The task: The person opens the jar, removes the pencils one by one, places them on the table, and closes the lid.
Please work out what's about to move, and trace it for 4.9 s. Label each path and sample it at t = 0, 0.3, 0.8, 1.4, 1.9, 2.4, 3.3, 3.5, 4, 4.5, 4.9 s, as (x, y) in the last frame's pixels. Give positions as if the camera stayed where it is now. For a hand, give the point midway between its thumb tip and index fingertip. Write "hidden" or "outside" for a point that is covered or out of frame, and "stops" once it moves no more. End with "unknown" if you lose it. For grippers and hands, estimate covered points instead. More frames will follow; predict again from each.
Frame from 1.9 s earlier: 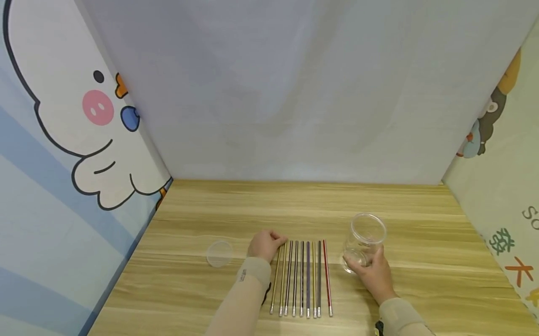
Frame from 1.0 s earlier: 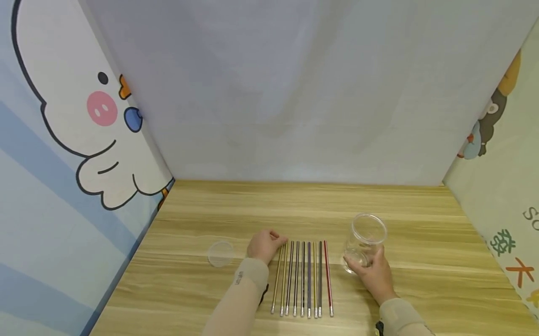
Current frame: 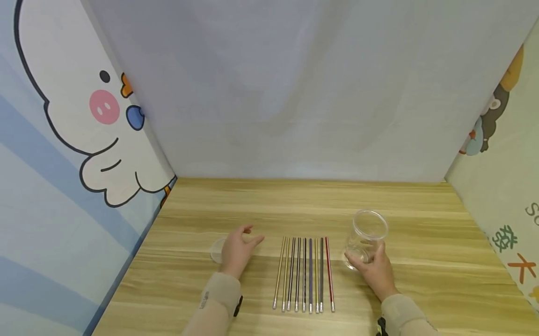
clear plastic jar lid: (221, 250) (222, 250) (223, 249) (225, 249) (231, 243) (236, 231) (255, 212) (261, 209) (279, 206) (305, 209) (325, 211)
left hand: (255, 227) (239, 228) (223, 236) (225, 243) (233, 236) (238, 224) (257, 207) (262, 206) (280, 202) (304, 204) (323, 207)

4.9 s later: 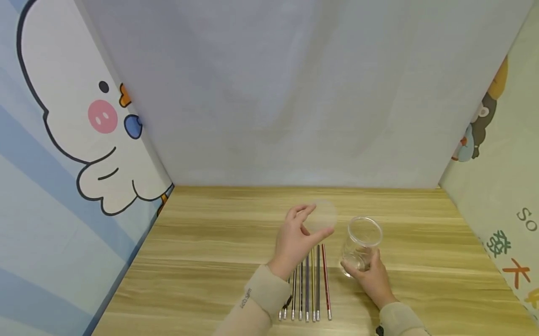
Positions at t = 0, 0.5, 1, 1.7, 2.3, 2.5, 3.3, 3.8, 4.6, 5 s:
clear plastic jar lid: (320, 217) (343, 224) (357, 230) (367, 230) stops
left hand: (318, 213) (338, 221) (351, 225) (359, 225) stops

